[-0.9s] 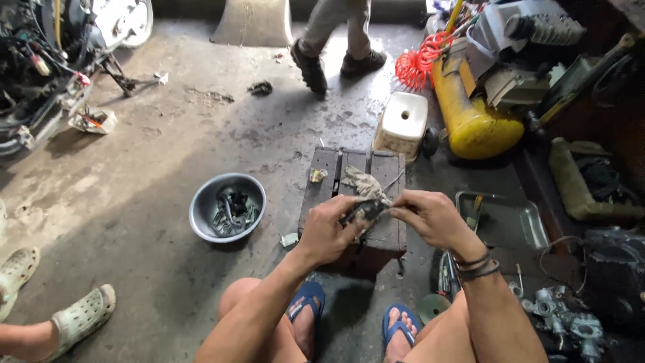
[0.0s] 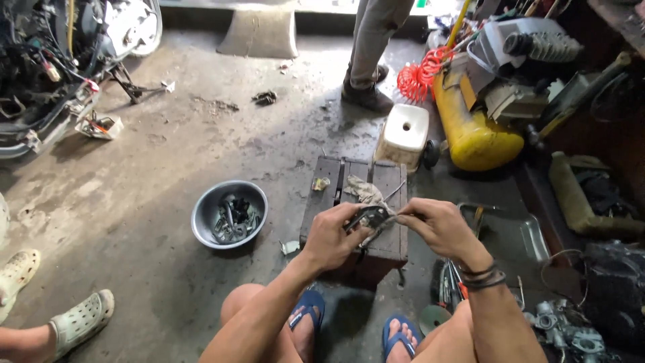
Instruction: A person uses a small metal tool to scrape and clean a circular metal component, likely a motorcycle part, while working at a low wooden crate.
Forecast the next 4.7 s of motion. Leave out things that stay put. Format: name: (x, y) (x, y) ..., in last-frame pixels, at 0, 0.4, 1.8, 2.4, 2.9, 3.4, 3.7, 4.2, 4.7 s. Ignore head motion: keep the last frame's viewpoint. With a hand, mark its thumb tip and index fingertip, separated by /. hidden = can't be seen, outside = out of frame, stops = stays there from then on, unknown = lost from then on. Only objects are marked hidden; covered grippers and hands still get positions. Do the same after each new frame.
round metal plate: (369, 221) (371, 220) (369, 223) (365, 226) (367, 222) (363, 214) (361, 212) (357, 210) (366, 229)
thin metal scraper tool: (395, 215) (394, 221) (400, 217) (418, 200) (424, 189) (423, 189) (422, 190) (421, 192) (403, 195)
left hand: (371, 229)/(369, 207) (374, 228)/(373, 206) (368, 229)/(369, 204) (365, 220)/(360, 204) (366, 213)/(360, 204) (354, 204)/(354, 196) (350, 203)/(345, 193) (346, 204)/(340, 191) (366, 220)/(362, 210)
right hand: (398, 215)/(398, 217) (393, 223)/(395, 224) (400, 217)/(406, 219) (422, 202)/(424, 204) (430, 192)/(428, 192) (429, 192)/(426, 190) (429, 192)/(426, 191) (426, 195)/(425, 192) (406, 200)/(405, 197)

